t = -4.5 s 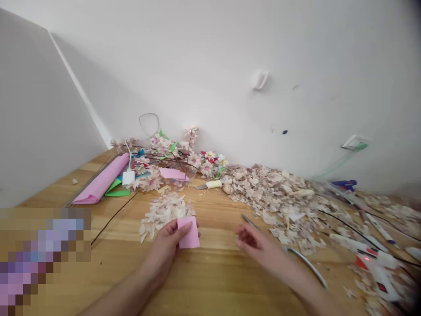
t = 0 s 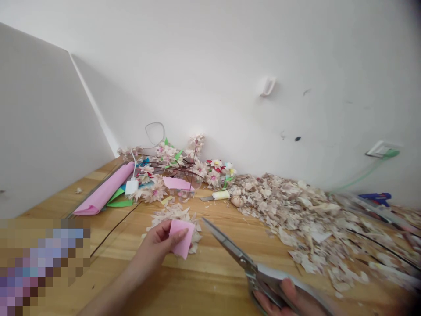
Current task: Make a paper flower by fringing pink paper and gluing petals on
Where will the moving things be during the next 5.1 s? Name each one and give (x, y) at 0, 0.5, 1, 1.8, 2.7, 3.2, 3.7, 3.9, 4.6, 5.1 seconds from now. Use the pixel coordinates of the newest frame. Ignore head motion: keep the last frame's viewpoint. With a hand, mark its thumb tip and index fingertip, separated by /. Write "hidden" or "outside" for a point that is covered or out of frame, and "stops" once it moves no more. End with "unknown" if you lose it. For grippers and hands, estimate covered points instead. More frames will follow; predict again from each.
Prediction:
small folded pink paper square: (182, 238) (199, 263) (197, 259) (190, 252) (194, 254) (194, 254) (188, 276) (192, 282) (212, 286) (214, 297)
large silver scissors: hidden (246, 250) (234, 254) (238, 266) (241, 264) (258, 254) (254, 248) (252, 246) (271, 245) (245, 277)
left hand: (189, 231)/(187, 233) (207, 256)/(203, 251) (212, 255)/(209, 260) (203, 248)/(203, 253) (209, 250)/(209, 258) (208, 249)/(205, 251) (200, 239)/(196, 242) (199, 283)/(202, 240) (211, 295)/(218, 243) (224, 306)/(228, 258)

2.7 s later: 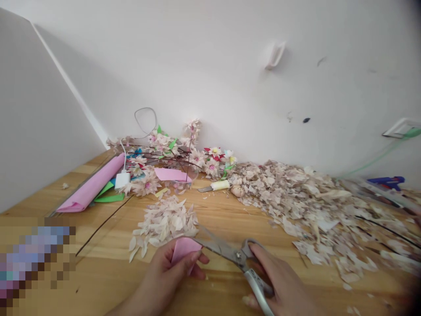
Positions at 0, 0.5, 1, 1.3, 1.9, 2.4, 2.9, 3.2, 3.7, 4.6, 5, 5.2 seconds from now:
small folded pink paper square: (186, 254) (187, 253) (180, 278) (186, 282) (208, 286) (210, 298) (207, 280) (194, 266) (190, 257) (192, 259) stops
large silver scissors: (240, 258) (260, 249) (255, 244) (253, 241) (275, 241) (245, 276) (243, 262) (242, 256) (239, 263) (236, 267) stops
left hand: (203, 249)/(204, 257) (202, 248)/(200, 248) (194, 237)/(190, 239) (194, 282)/(197, 235) (207, 294)/(214, 240) (221, 307)/(225, 256) (222, 280)/(222, 291) (208, 261)/(205, 268) (201, 253)/(204, 256) (202, 258)/(207, 258) (204, 261)/(210, 262) (203, 262)/(209, 264)
right hand: (249, 295)/(243, 260) (262, 285)/(250, 267) unknown

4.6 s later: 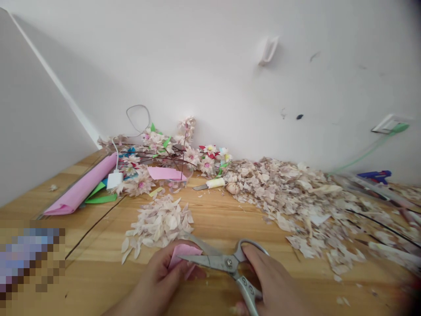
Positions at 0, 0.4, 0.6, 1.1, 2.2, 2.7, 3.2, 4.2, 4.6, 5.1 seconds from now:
left hand: (195, 257)/(201, 257) (197, 260)/(203, 261) (197, 262)/(203, 263) (197, 263)/(202, 266) (196, 260)/(199, 272) (196, 262)/(198, 275) (195, 261)/(200, 264) (194, 261)/(199, 268) (195, 260)/(196, 275) (195, 259)/(200, 266)
right hand: (243, 309)/(240, 266) (246, 309)/(241, 269) (247, 307)/(241, 271) (245, 314)/(244, 277) (241, 309)/(246, 276) (244, 301)/(246, 274) (249, 310)/(248, 275) (244, 313)/(249, 277) (242, 311)/(249, 277) (245, 305)/(248, 272)

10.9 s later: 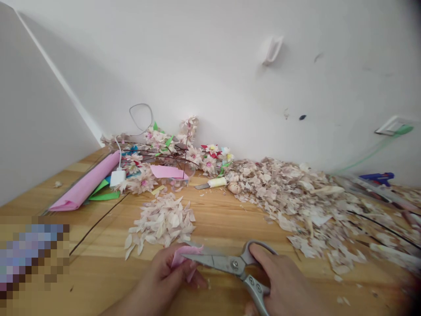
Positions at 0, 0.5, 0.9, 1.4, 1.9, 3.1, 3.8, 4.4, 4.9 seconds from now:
left hand: (198, 259)/(205, 261) (199, 260)/(203, 270) (199, 259)/(205, 269) (198, 260)/(206, 261) (198, 261)/(206, 260) (197, 259)/(207, 257) stops
right hand: (253, 298)/(252, 274) (247, 297)/(253, 276) (249, 293)/(253, 275) (252, 308)/(253, 271) (249, 303)/(253, 274) (251, 304)/(251, 272) (250, 311)/(256, 275) (250, 305)/(251, 268) (252, 311)/(255, 275)

